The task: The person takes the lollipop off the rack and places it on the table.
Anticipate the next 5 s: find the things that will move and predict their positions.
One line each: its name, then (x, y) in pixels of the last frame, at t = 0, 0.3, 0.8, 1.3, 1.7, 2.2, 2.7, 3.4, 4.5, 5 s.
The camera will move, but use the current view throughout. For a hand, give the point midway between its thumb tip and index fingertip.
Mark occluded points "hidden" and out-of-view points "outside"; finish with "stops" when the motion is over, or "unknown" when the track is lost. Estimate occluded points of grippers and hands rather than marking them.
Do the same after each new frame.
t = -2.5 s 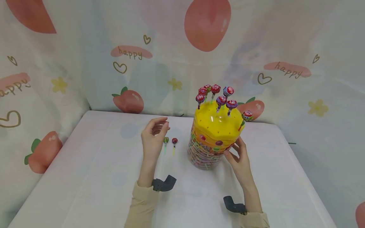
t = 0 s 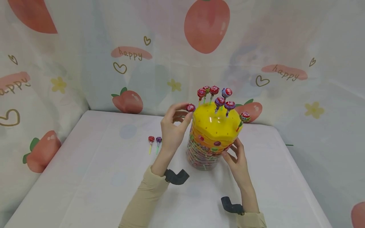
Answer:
purple lollipop: (190, 109) (181, 117) (172, 123) (156, 127) (145, 129) (143, 137) (145, 139) (145, 139) hidden (145, 139)
left hand: (197, 108) (188, 117) (179, 123) (163, 126) (153, 128) (150, 135) (151, 137) (151, 136) (173, 124) (197, 119)

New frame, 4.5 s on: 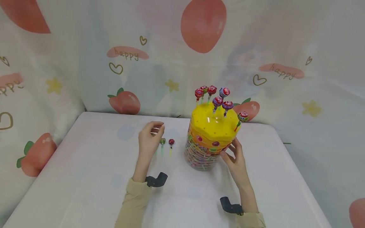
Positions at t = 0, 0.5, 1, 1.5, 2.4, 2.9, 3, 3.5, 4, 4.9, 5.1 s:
purple lollipop: (217, 102) (217, 102) (217, 102) (217, 102) (217, 100) (203, 109) (200, 111) (186, 122) (173, 125) (140, 128) (136, 131)
left hand: (171, 125) (195, 119) (210, 109) (222, 103) (222, 101) (209, 110) (206, 112) (192, 123) (181, 125) (148, 127) (144, 129)

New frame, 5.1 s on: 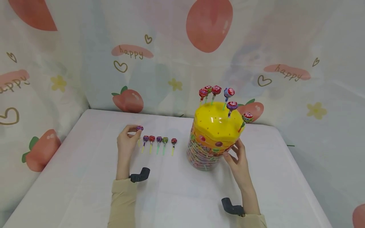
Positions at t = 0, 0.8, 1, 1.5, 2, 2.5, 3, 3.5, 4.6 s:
purple lollipop: (140, 129) (139, 139) stops
left hand: (147, 128) (146, 136) (146, 137) (145, 136) (144, 132) (156, 125) (180, 124) (207, 119) (236, 108)

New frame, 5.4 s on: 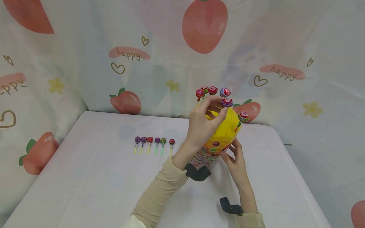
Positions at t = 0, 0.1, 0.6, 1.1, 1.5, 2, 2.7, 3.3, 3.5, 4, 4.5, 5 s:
purple lollipop: (227, 103) (226, 103) (209, 118) (194, 133) (185, 140) (175, 145) (170, 154) (170, 158) stops
left hand: (231, 105) (230, 106) (213, 120) (200, 134) (191, 141) (182, 146) (176, 153) (175, 158) (175, 158) (174, 157) (174, 156) (174, 152)

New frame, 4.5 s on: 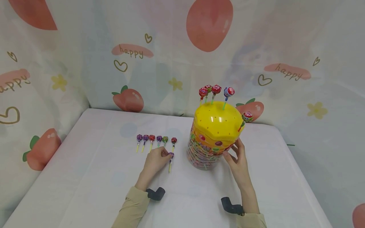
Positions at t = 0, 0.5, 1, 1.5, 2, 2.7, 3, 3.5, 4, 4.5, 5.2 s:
left hand: (176, 155) (176, 151) (181, 145) (192, 139) (209, 128) (237, 116) (246, 113) (254, 116) (253, 118) (253, 118) (251, 114)

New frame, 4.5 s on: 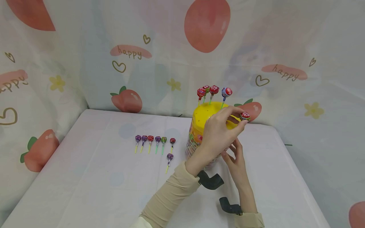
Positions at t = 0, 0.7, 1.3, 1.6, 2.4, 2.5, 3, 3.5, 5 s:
green lollipop with red stick: (245, 117) (243, 113) (226, 119) (216, 124) (195, 139) (194, 139) (183, 142) (171, 147) (163, 158)
left hand: (251, 118) (249, 114) (232, 121) (221, 125) (202, 139) (200, 139) (190, 141) (178, 145) (169, 156)

